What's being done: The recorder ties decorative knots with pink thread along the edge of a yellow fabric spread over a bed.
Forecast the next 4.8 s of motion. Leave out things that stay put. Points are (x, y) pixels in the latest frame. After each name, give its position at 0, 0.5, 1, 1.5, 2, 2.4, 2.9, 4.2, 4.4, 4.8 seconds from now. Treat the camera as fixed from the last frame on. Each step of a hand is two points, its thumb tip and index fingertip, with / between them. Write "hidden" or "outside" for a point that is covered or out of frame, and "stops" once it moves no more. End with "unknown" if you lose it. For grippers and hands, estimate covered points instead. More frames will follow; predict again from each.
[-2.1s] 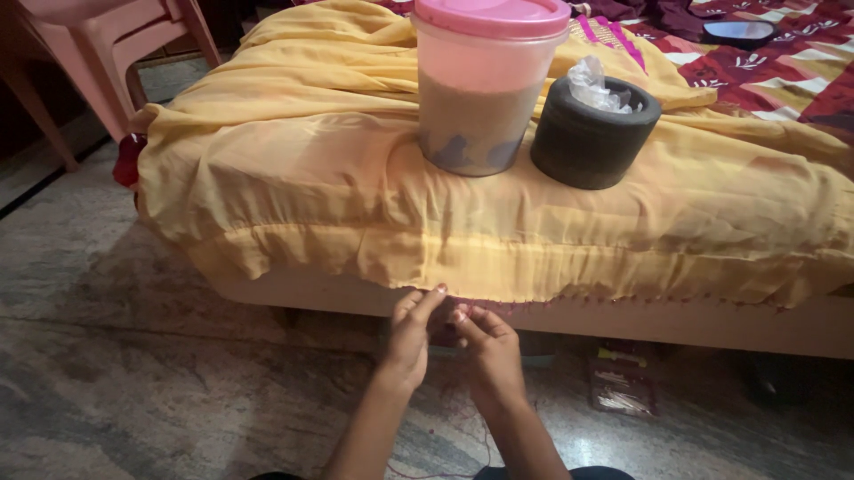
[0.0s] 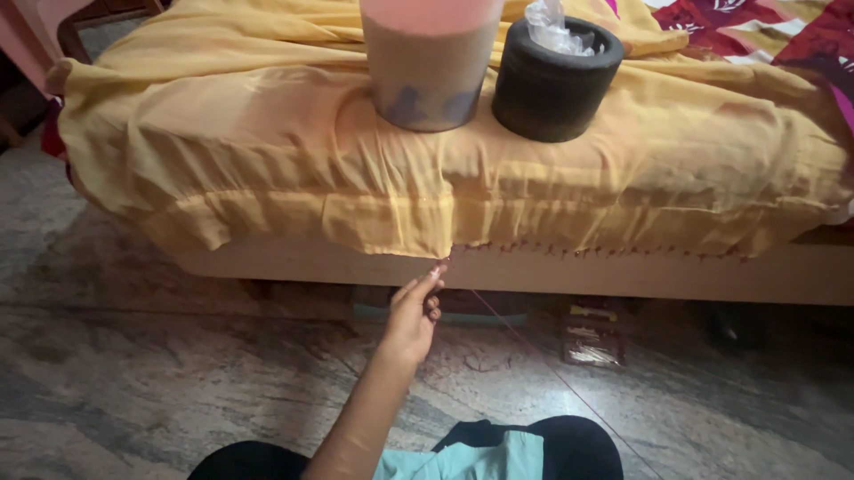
pink thread: (496, 316) (492, 315) (493, 316) (428, 285) (433, 292) (434, 294) (436, 303) (434, 330) (435, 342) (435, 359)
left hand: (433, 274)/(439, 270) (429, 273)/(433, 269) (427, 274)/(427, 273) (426, 298)/(426, 297) (425, 316)/(419, 314) (425, 318)/(420, 317) (425, 316)/(425, 313) (426, 325)/(431, 323) (429, 307)/(434, 305) (432, 288)/(427, 294)

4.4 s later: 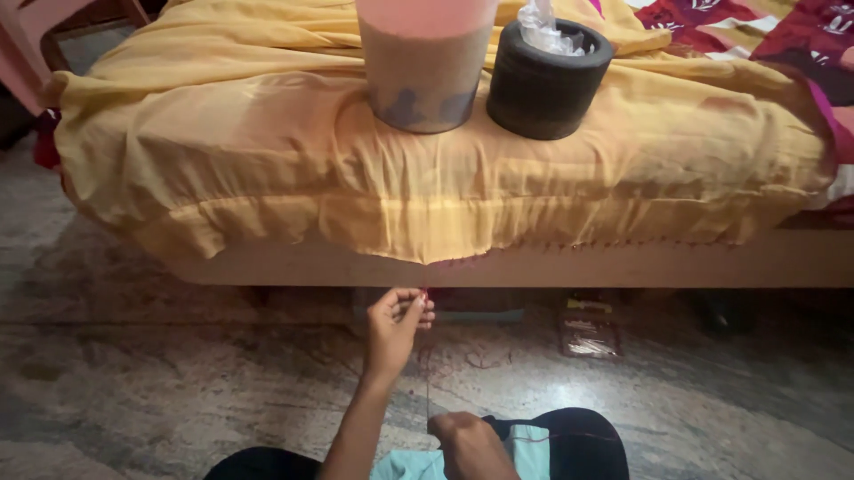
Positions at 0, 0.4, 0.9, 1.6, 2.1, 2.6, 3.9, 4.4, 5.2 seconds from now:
pink thread: (427, 333) (427, 349) (424, 289) (428, 290) (433, 291) (434, 273) (439, 266) (420, 295) (438, 271)
left hand: (420, 299)/(424, 296) (422, 280)/(417, 286) (416, 287)/(417, 290) (413, 285)/(414, 287) (423, 294)/(422, 298) (423, 254)/(437, 274) (432, 269)/(434, 263) (410, 298)/(405, 301) (428, 268)/(431, 284)
right hand: (450, 436)/(435, 428) (448, 401)/(439, 386) (431, 283)/(422, 281) (439, 295)/(442, 289) (444, 294)/(444, 285) (440, 303)/(435, 283) (444, 274)/(443, 268) (447, 289)/(443, 289) (458, 291)/(455, 280)

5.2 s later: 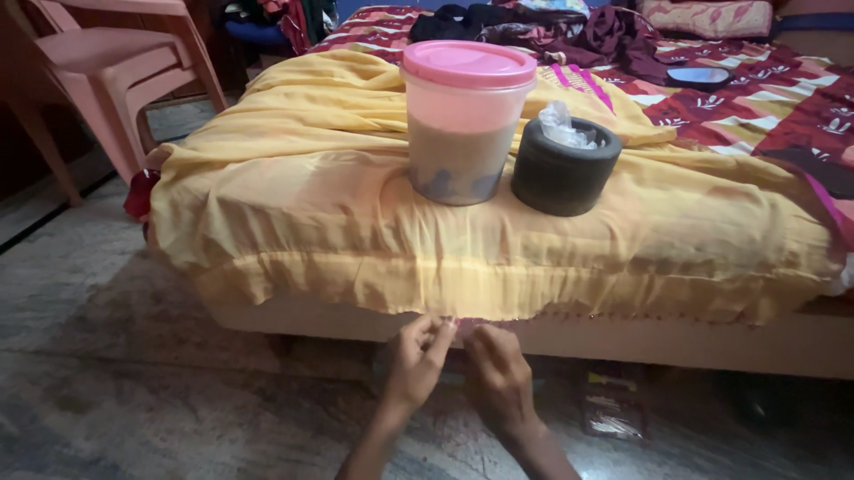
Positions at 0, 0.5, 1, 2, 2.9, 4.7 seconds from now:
pink thread: (458, 324) (468, 326) (472, 325) (434, 345) (451, 340) (446, 349)
left hand: (449, 321)/(450, 337) (462, 325)/(461, 329) (460, 329)/(460, 325) (424, 346)/(422, 349) (444, 349)/(445, 350) (441, 346)/(446, 345)
right hand: (476, 345)/(473, 334) (468, 346)/(465, 335) (483, 330)/(477, 328) (466, 339)/(462, 341) (469, 331)/(464, 332) outside

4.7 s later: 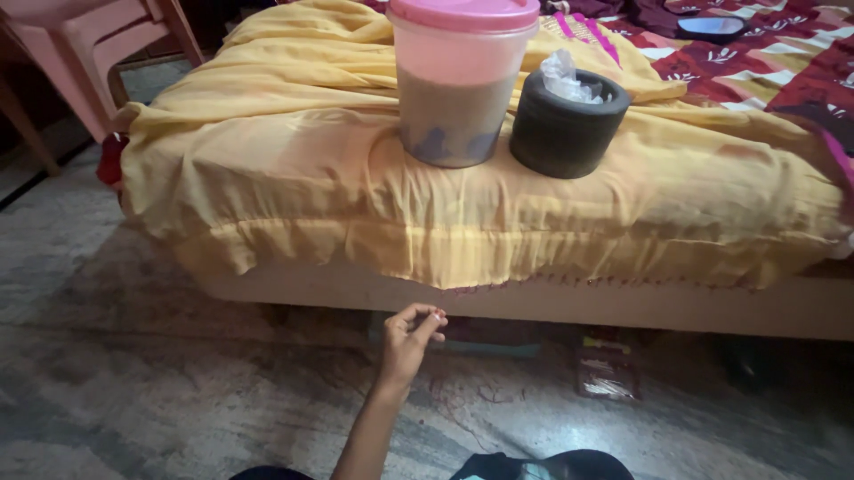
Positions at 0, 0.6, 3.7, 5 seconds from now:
pink thread: (442, 317) (439, 316) (476, 458) (461, 396)
left hand: (437, 313)/(442, 313) (436, 315)/(441, 316) (424, 415)/(424, 408) (452, 395)/(460, 393)
right hand: outside/(624, 472) (546, 412)/(581, 402) (782, 474)/(777, 474) (474, 408)/(473, 402)

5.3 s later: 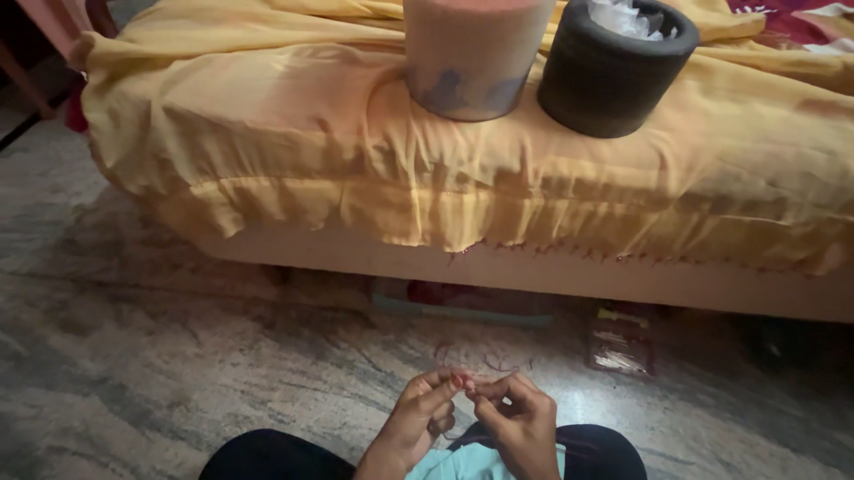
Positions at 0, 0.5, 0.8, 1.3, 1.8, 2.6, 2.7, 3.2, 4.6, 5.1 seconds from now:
pink thread: (466, 384) (465, 383) (466, 384) (462, 370) (460, 304) (445, 282) (445, 284) (443, 284) (451, 284) (446, 266)
left hand: (453, 380)/(463, 379) (454, 380)/(462, 376) (453, 380)/(460, 378) (468, 376)/(463, 376) (431, 265)/(433, 255) (430, 268)/(434, 275) (431, 269)/(436, 276) (432, 270)/(431, 276) (434, 266)/(436, 272) (435, 267)/(437, 265)
right hand: (479, 402)/(479, 395) (479, 398)/(477, 391) (476, 396)/(473, 391) (470, 379)/(466, 367) (476, 305)/(470, 288) (447, 288)/(444, 280) (446, 289)/(441, 281) (452, 298)/(462, 285) (460, 294)/(468, 292) (465, 253)/(466, 247)

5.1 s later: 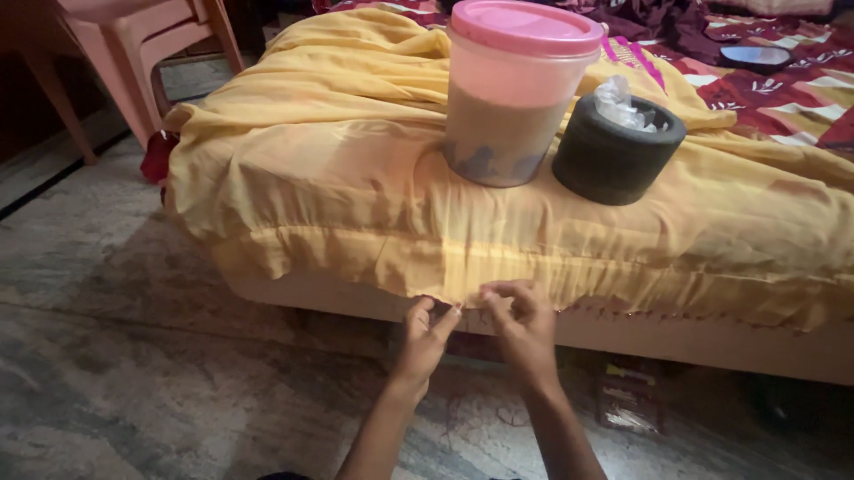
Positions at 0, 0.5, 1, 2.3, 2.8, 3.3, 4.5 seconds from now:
pink thread: (468, 307) (478, 307) (484, 302) (521, 353) (525, 350) (520, 343) (472, 302)
right hand: (487, 295)/(487, 290) (504, 295)/(501, 285) (577, 285)/(575, 287) unknown

